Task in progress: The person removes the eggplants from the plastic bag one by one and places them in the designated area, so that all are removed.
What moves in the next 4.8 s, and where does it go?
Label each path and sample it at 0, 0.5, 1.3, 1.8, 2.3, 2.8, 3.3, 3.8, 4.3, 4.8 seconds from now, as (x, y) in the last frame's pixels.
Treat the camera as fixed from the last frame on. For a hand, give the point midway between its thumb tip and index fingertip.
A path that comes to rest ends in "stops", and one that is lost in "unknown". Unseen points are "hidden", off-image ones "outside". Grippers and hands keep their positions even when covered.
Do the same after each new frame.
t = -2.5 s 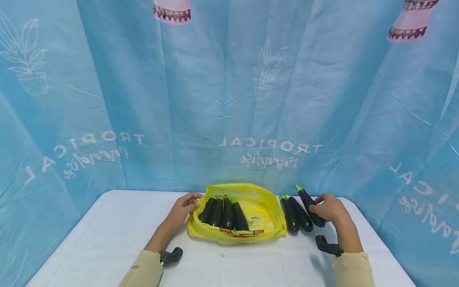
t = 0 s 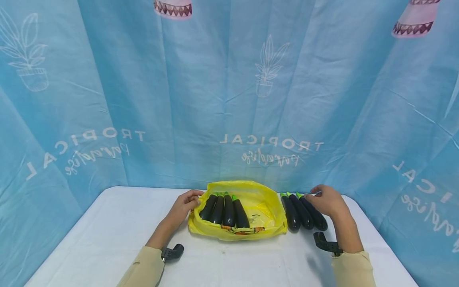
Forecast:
right hand: (304, 194) (295, 192) (276, 192) (262, 194) (245, 203) (237, 213) (235, 216) (234, 216) (236, 216) (238, 216)

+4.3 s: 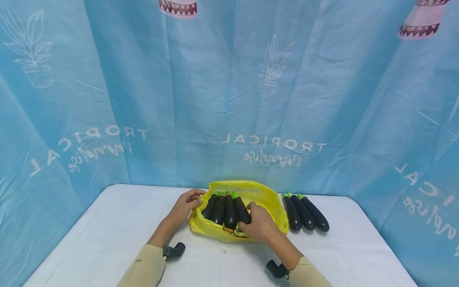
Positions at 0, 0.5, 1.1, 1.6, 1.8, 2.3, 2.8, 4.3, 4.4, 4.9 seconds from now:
dark purple eggplant: (242, 210) (242, 209) (245, 204) (248, 201) (250, 201) (260, 195) (266, 193) (288, 187) (291, 186) (305, 191)
right hand: (238, 215) (239, 216) (243, 211) (247, 207) (249, 206) (259, 201) (267, 199) (288, 195) (290, 194) (305, 197)

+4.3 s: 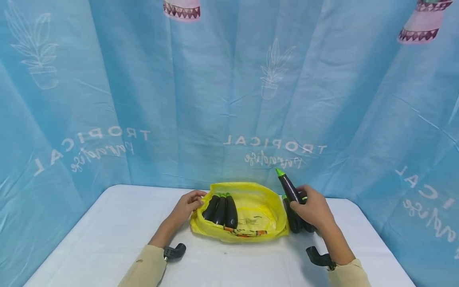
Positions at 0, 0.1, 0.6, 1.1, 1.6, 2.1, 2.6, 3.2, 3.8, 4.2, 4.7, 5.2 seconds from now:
dark purple eggplant: (289, 188) (291, 188) (305, 192) (314, 192) (319, 198) (323, 202) (325, 208) (324, 213) stops
right hand: (289, 196) (290, 196) (305, 198) (313, 200) (319, 203) (324, 207) (325, 212) (324, 215) (325, 214) (326, 215) (327, 213) (324, 206)

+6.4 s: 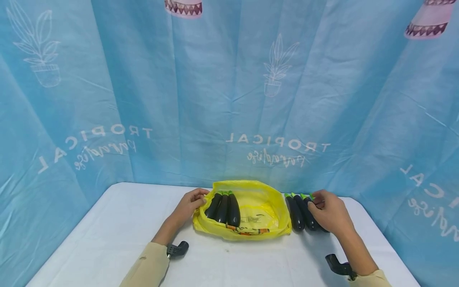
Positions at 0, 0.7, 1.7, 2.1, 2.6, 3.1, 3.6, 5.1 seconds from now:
dark purple eggplant: (234, 210) (234, 210) (234, 210) (234, 210) (234, 210) (234, 210) (236, 208) (244, 204)
right hand: (305, 200) (289, 202) (256, 205) (245, 206) (235, 206) (228, 208) (231, 209) (243, 210)

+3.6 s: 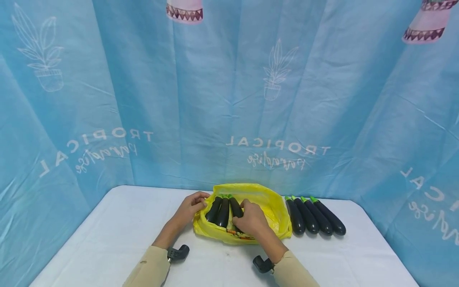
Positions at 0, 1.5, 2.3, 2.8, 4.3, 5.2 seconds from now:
dark purple eggplant: (237, 211) (245, 207) (264, 206) (282, 209) (323, 206) (336, 204)
right hand: (232, 212) (243, 213) (262, 212) (282, 214) (324, 210) (337, 208)

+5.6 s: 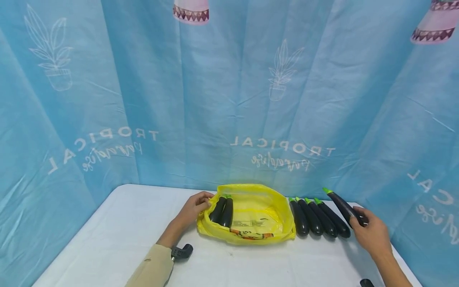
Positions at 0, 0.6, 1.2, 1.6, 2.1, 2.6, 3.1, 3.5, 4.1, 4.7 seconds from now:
dark purple eggplant: (345, 209) (346, 215) (344, 218) stops
right hand: (348, 211) (352, 217) (349, 220) (349, 221) (350, 221) (354, 219) (342, 210) (328, 208) (303, 210) (281, 209)

